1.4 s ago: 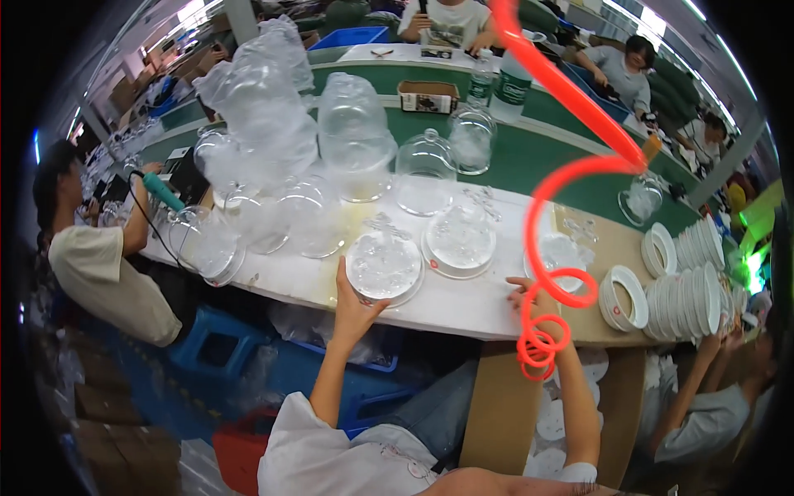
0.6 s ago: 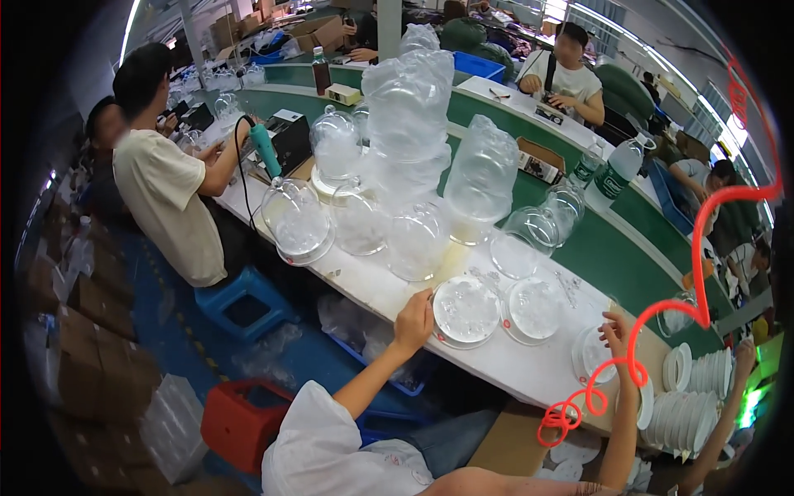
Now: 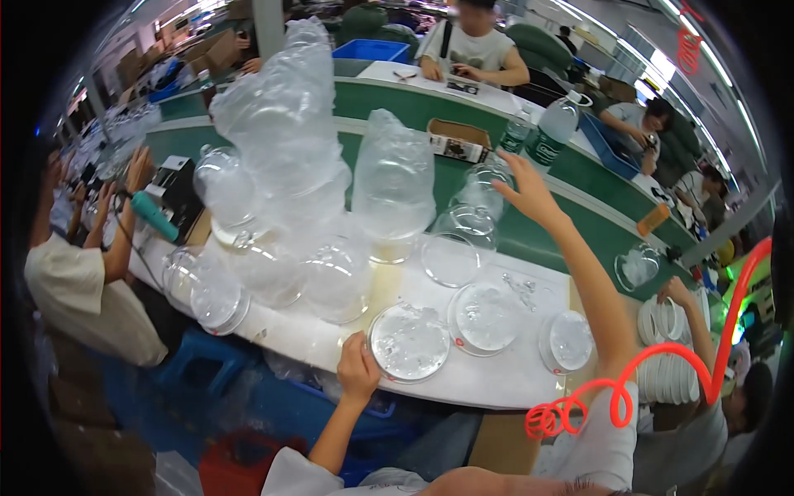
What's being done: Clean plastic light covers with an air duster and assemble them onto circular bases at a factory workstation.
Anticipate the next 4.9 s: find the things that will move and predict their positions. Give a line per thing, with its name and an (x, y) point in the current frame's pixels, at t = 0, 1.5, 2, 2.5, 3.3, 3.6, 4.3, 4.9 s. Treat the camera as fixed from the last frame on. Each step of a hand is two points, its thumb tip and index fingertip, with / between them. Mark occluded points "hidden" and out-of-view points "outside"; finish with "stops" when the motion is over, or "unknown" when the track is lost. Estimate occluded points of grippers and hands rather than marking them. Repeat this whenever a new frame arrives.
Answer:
clear plastic dome cover: (486, 187) (490, 192) (503, 202) (527, 179) (495, 192) (479, 210) (500, 209) (500, 209)
left hand: (363, 347)/(360, 333) (475, 158)/(434, 158) (489, 171)/(480, 177) (510, 145)/(513, 150) (448, 225)/(439, 230) (427, 241)/(421, 240) (426, 435)/(435, 430) (525, 480)/(530, 472)
right hand: (496, 183)/(503, 152) (523, 191)/(520, 178) (537, 204)/(537, 191) (568, 182)/(565, 169) (530, 165)/(517, 155) (504, 184)/(487, 167) unknown

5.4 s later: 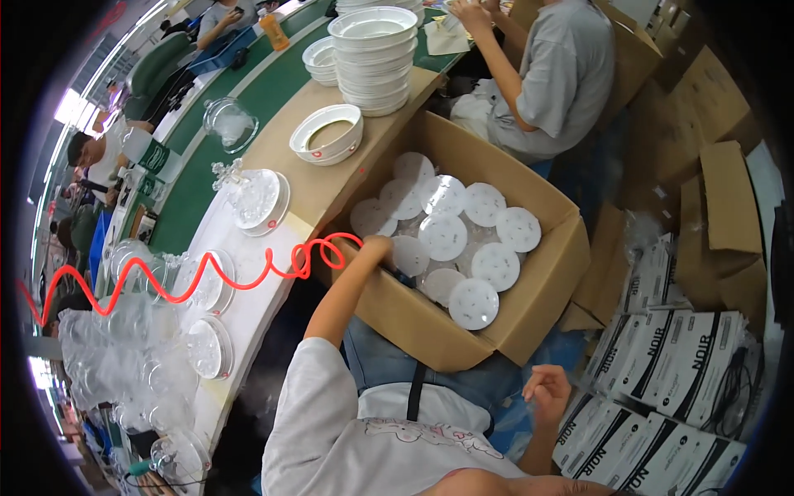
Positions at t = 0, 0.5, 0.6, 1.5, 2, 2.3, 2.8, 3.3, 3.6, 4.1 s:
blue air duster gun: hidden (399, 241) (405, 238) (472, 288) (476, 314) (471, 307) (474, 306) (478, 304) stops
left hand: (390, 272)/(386, 253) (382, 251)/(376, 241) (387, 258)/(381, 238) (455, 373)/(466, 365) (391, 298)/(396, 287) (436, 277)/(437, 264) (440, 280)/(436, 274) stops
right hand: (534, 387)/(534, 370) (451, 295)/(442, 286) (441, 284)/(435, 271) (463, 291)/(457, 278) (459, 330)/(456, 315) (456, 320)/(451, 313) (461, 317)/(453, 313) (465, 315)/(456, 312) stops

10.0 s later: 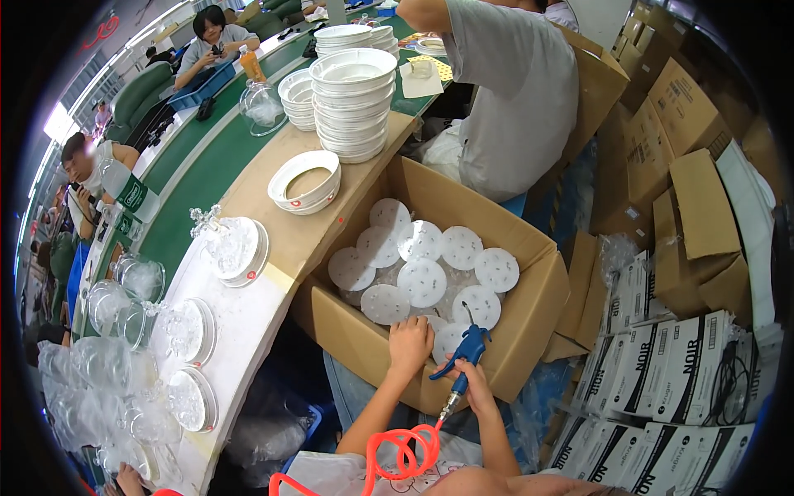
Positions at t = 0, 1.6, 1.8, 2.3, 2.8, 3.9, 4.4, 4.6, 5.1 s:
blue air duster gun: (469, 348) (470, 348) (470, 347) (469, 352) (462, 352) (464, 353) (465, 353) (462, 353) (457, 361)
right hand: (459, 361)/(449, 356) (459, 360)/(449, 356) (460, 359)/(450, 355) (458, 362)/(448, 357) (449, 363)/(441, 359) (451, 365)/(441, 359) (452, 364)/(443, 357) (448, 367)/(441, 361) (441, 373)/(435, 368)

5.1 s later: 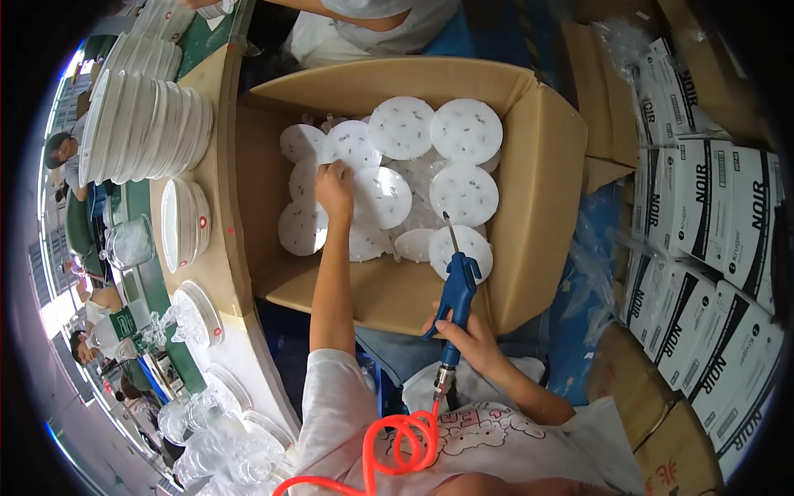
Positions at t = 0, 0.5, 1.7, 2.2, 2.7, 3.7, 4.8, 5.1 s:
blue air duster gun: (458, 291) (463, 287) (472, 278) stops
left hand: (346, 167)/(336, 160) (339, 167)/(338, 167) (362, 147)/(366, 147) (369, 153)/(366, 154) (365, 155)/(365, 153) (357, 157)/(340, 136) (358, 153)/(343, 131) (343, 152)/(329, 137)
right hand: (439, 323)/(436, 307) (443, 317)/(439, 304) (461, 299)/(455, 289) stops

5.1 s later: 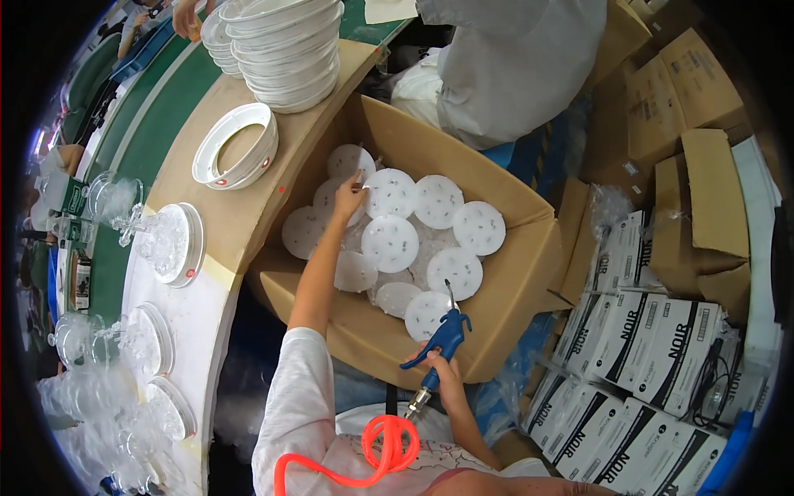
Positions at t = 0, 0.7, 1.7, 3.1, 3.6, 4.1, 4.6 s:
blue air duster gun: (445, 337) (444, 338) (442, 338) (419, 324) (437, 328) (455, 333) (438, 317)
white disc with clear ornament: (354, 272) (354, 272) (361, 269) (398, 247) (401, 244) (398, 243) (405, 254)
left hand: (368, 193)/(363, 174) (380, 202)/(364, 178) (339, 269)/(339, 252) (365, 270)/(371, 261) (371, 273)/(376, 252) (391, 255)/(394, 230) (380, 256)/(396, 257)
right hand: (432, 353)/(423, 345) (429, 354)/(422, 344) (424, 354)/(417, 345) (411, 350)/(403, 343) (428, 356)/(422, 348) (448, 364)/(441, 353) (433, 344)/(437, 334)

